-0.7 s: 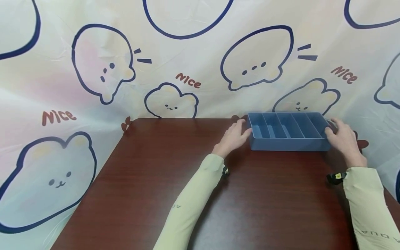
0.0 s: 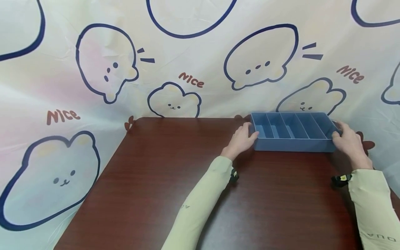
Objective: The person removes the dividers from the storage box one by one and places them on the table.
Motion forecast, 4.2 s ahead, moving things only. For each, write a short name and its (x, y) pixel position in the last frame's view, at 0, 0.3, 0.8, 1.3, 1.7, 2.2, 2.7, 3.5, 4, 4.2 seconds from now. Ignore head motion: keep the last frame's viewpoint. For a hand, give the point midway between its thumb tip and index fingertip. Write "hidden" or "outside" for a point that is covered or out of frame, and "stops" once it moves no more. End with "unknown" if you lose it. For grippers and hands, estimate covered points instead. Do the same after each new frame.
blue storage box with compartments: (294, 133) (294, 133) (294, 133) (293, 133) (292, 134) (290, 133) (289, 134) stops
right hand: (334, 124) (337, 128) (337, 129) (335, 130) (334, 130) (333, 130) (331, 131) (330, 131) stops

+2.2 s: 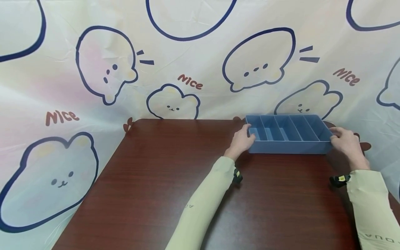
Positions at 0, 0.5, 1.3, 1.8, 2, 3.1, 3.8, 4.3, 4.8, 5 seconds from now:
blue storage box with compartments: (288, 135) (287, 135) (286, 135) (285, 135) (284, 135) (280, 135) (279, 135) (277, 135) stops
left hand: (248, 129) (245, 130) (245, 129) (243, 129) (243, 129) (239, 129) (238, 129) (236, 129) stops
right hand: (330, 132) (328, 132) (327, 133) (325, 132) (325, 132) (320, 132) (318, 132) (316, 132) stops

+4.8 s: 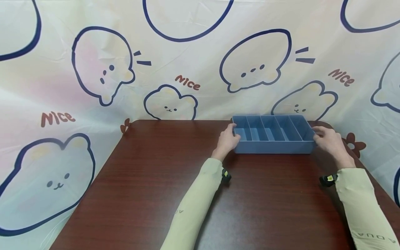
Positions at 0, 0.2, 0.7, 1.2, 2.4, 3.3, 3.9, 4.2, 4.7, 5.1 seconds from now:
blue storage box with compartments: (273, 135) (272, 135) (271, 135) (269, 135) (266, 135) (264, 135) (262, 135) (261, 135) (259, 135) (256, 135)
left hand: (232, 130) (232, 130) (230, 130) (229, 130) (226, 130) (223, 130) (221, 130) (220, 130) (218, 130) (216, 130)
right hand: (311, 132) (311, 132) (309, 132) (308, 131) (304, 132) (301, 132) (299, 131) (298, 131) (296, 131) (293, 131)

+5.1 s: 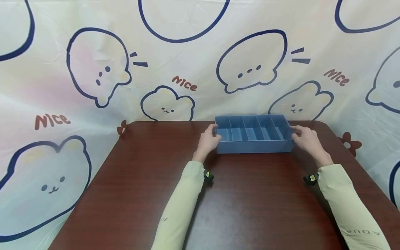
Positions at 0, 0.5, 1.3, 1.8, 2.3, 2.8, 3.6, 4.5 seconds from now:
blue storage box with compartments: (254, 135) (251, 135) (249, 134) (246, 135) (244, 135) (242, 135) (238, 135) (234, 135)
left hand: (214, 130) (211, 130) (210, 130) (206, 130) (204, 130) (201, 130) (198, 131) (195, 131)
right hand: (290, 131) (287, 130) (284, 130) (281, 131) (278, 131) (276, 131) (272, 131) (268, 131)

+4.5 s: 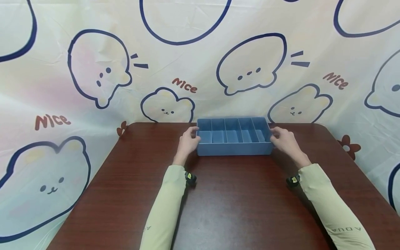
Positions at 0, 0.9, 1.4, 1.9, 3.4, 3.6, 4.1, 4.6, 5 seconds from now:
blue storage box with compartments: (234, 137) (230, 137) (228, 137) (227, 137) (221, 137) stops
left hand: (194, 132) (191, 132) (189, 131) (187, 131) (182, 131) (182, 131) stops
right hand: (268, 134) (264, 134) (262, 135) (261, 135) (254, 135) (253, 135) stops

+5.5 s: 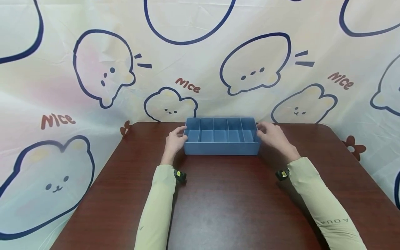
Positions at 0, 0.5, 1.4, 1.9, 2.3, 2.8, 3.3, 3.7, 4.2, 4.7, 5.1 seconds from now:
right hand: (254, 129) (250, 124) (242, 125) (241, 126) (239, 126) stops

